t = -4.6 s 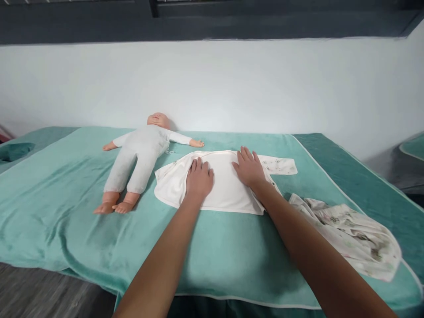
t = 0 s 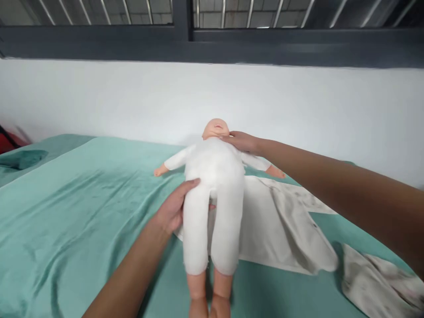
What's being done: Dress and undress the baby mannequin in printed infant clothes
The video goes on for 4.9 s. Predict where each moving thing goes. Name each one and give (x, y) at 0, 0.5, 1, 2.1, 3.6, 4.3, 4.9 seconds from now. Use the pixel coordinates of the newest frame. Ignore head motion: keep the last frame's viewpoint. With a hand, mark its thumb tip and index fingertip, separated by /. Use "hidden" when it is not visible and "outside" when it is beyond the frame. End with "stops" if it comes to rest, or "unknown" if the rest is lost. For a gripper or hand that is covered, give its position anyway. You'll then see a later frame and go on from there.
baby mannequin: (213, 173) (255, 197) (256, 206) (271, 214) (247, 203) (246, 207) (246, 208)
printed infant shirt: (268, 221) (268, 221) (268, 221) (226, 216) (212, 210) (234, 215) (225, 203)
left hand: (200, 179)/(205, 179) (252, 205)/(248, 199) unknown
right hand: (218, 136)/(223, 140) (255, 160)/(262, 155) (216, 180)/(216, 171) (219, 185)/(228, 182) (270, 181)/(267, 172) (262, 188)/(262, 174) (262, 187)/(265, 173)

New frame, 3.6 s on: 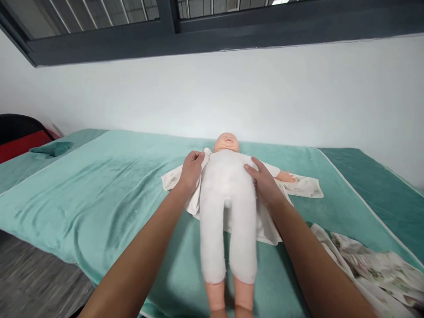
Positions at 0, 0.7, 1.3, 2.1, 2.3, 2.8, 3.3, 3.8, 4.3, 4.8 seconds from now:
printed infant shirt: (199, 190) (213, 192) (213, 186) (213, 186) (214, 187) (215, 184) (254, 199) stops
left hand: (204, 153)/(202, 159) (219, 167)/(222, 174) (174, 181)/(171, 168) (163, 177)/(163, 166) (163, 176)/(163, 167) (161, 178)/(164, 167) (202, 165)/(205, 157) (240, 157)/(236, 161) (258, 170)/(264, 167) (249, 170)/(254, 170)
right hand: (245, 163)/(251, 156) (237, 168)/(245, 158) (236, 167)/(248, 158) (212, 151)/(213, 147) (221, 152)/(214, 150) (238, 158)/(233, 155) (288, 164)/(289, 164) (294, 164)/(292, 163) (301, 157)/(289, 161) (283, 172)/(288, 172)

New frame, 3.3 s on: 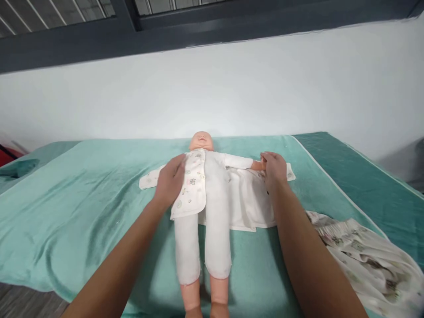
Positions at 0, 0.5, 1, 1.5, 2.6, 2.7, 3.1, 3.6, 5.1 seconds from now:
printed infant shirt: (197, 183) (197, 183) (197, 183) (233, 190) (214, 172) (213, 172) (204, 176) (204, 180) (205, 173)
left hand: (179, 165)/(183, 156) (216, 152)/(214, 156) (236, 163)/(242, 159) (227, 163)/(233, 163) (208, 149)/(212, 146) unknown
right hand: (263, 153)/(264, 153) (268, 152)/(266, 151) (272, 145)/(263, 150) (258, 161)/(263, 161) (215, 185)/(224, 184) (215, 185)/(227, 186) (207, 189)/(208, 191) (219, 215)/(226, 198) (222, 169)/(226, 178)

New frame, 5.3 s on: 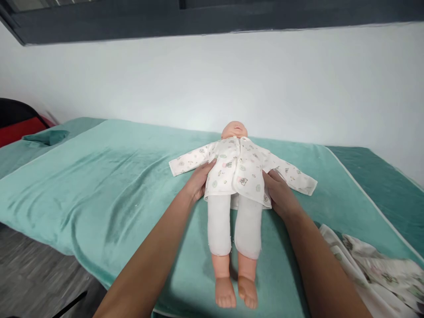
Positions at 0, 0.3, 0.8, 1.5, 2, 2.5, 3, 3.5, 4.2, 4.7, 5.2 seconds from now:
printed infant shirt: (237, 168) (238, 165) (238, 167) (239, 167) (239, 167) (239, 167) (239, 166) (237, 159) (211, 161) (214, 153) (213, 155)
left hand: (218, 160)/(223, 162) (219, 154)/(223, 157) (218, 163)/(214, 168) (201, 160)/(197, 160) (192, 164)/(182, 170) (189, 163)/(181, 155) (234, 196)/(241, 175) (221, 177)/(226, 165) (194, 166)/(192, 162) (214, 168)/(213, 158) (219, 178)/(213, 162)

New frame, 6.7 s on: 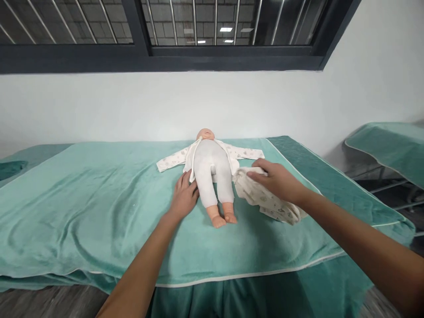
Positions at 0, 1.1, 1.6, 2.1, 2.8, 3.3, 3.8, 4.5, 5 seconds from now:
printed infant pants: (268, 197) (279, 201) (267, 200) (213, 174) (223, 163) (211, 165) (205, 172) (210, 175) (206, 171)
left hand: (196, 190)/(200, 180) (191, 189)/(194, 188) (196, 179)/(197, 175) (187, 126)/(200, 135) (219, 153)/(219, 153) (202, 117)/(206, 155) (200, 117)/(206, 125) (214, 153)/(218, 155) (204, 144)/(214, 150)
right hand: (248, 172)/(250, 173) (239, 187)/(238, 187) (230, 168)/(227, 168) (208, 139)/(223, 146) (232, 92)/(212, 114) (219, 99)/(207, 119) (210, 113)/(206, 125) (212, 124)/(203, 130) (211, 140)/(202, 140)

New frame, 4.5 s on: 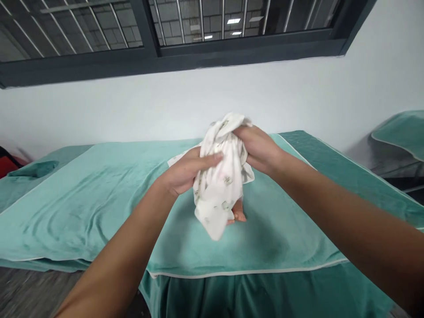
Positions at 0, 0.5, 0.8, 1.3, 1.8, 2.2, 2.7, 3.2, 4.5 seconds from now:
printed infant pants: (220, 172) (216, 168) (219, 167) (215, 172) (217, 184) (227, 197) (234, 232) (230, 221) (230, 207)
left hand: (224, 150)/(228, 152) (214, 141)/(224, 147) (206, 134)/(220, 137) (224, 144)/(219, 148) (223, 153)/(224, 162) (229, 167)/(232, 181) (239, 206)/(238, 210) (236, 192)/(232, 199) (240, 192)/(241, 184)
right hand: (222, 120)/(212, 127) (221, 137)/(212, 137) (222, 147)/(213, 147) (229, 137)/(211, 149) (231, 144)/(222, 151) (240, 178)/(228, 180) (241, 219)/(234, 217) (240, 204)/(238, 194) unknown

